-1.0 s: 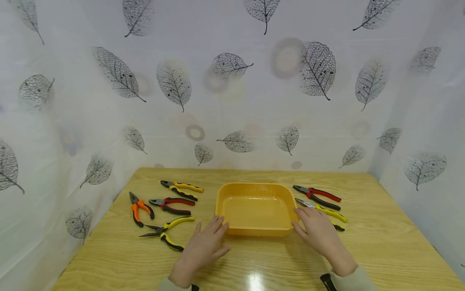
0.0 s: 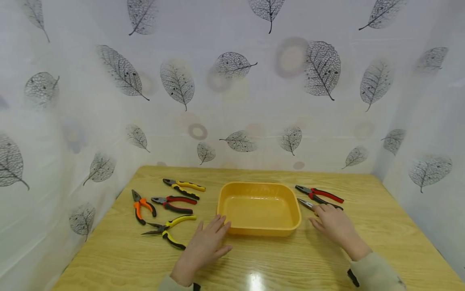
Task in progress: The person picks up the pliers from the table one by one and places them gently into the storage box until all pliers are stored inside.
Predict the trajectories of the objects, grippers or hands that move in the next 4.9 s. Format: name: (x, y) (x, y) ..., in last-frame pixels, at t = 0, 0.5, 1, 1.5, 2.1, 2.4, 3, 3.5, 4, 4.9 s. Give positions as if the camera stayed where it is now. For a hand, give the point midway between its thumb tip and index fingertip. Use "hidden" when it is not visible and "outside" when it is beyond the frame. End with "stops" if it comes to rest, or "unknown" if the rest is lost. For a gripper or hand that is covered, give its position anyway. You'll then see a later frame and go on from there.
yellow and black long-nose pliers: (313, 208) (318, 211) (318, 212) (318, 212) (318, 213) (319, 211) (316, 201) (300, 200) (284, 201) (264, 209)
right hand: (311, 215) (318, 214) (321, 217) (323, 218) (324, 218) (325, 216) (322, 207) (306, 204) (289, 206) (267, 213)

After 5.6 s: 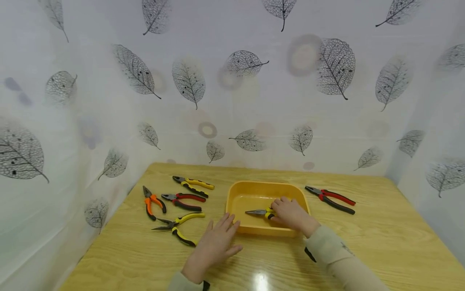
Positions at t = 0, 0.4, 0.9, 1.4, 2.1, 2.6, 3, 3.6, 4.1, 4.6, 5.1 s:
right hand: (272, 216) (271, 217) (269, 218) (268, 221) (268, 222) (269, 223) (269, 223) (268, 218) (266, 214) (267, 212) (279, 207)

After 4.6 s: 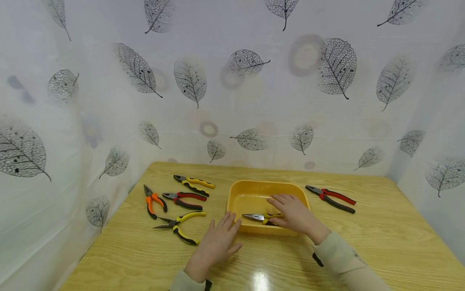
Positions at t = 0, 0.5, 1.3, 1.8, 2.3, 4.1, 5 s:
right hand: (268, 210) (280, 206) (295, 196) (306, 189) (316, 190) (325, 201) (324, 205)

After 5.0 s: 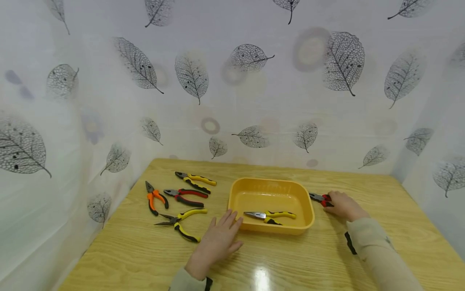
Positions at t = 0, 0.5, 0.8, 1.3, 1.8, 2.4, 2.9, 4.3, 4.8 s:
red and black combination pliers: (326, 200) (326, 200) (326, 200) (328, 195) (326, 190) (317, 187) (308, 189) (276, 192) (273, 195)
right hand: (327, 204) (327, 206) (328, 207) (330, 200) (328, 193) (318, 191) (310, 191) (279, 196) (274, 197)

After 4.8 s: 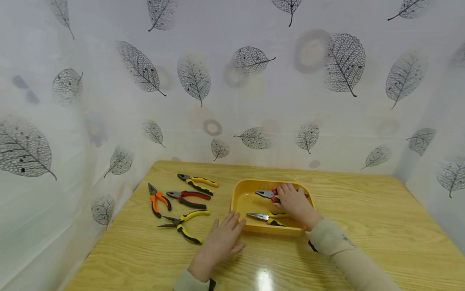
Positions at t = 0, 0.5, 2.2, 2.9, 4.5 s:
right hand: (277, 198) (275, 204) (274, 206) (273, 206) (282, 207)

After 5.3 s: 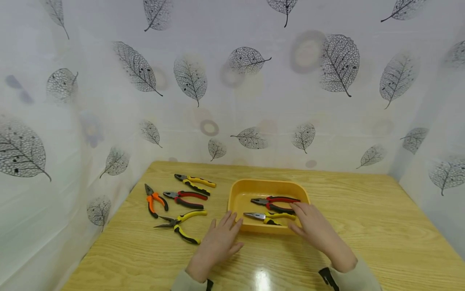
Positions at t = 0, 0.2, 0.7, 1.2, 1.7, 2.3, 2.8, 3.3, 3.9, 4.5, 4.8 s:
right hand: (289, 215) (290, 218) (293, 223) (293, 227) (293, 232) (294, 232) (294, 232) (295, 234) stops

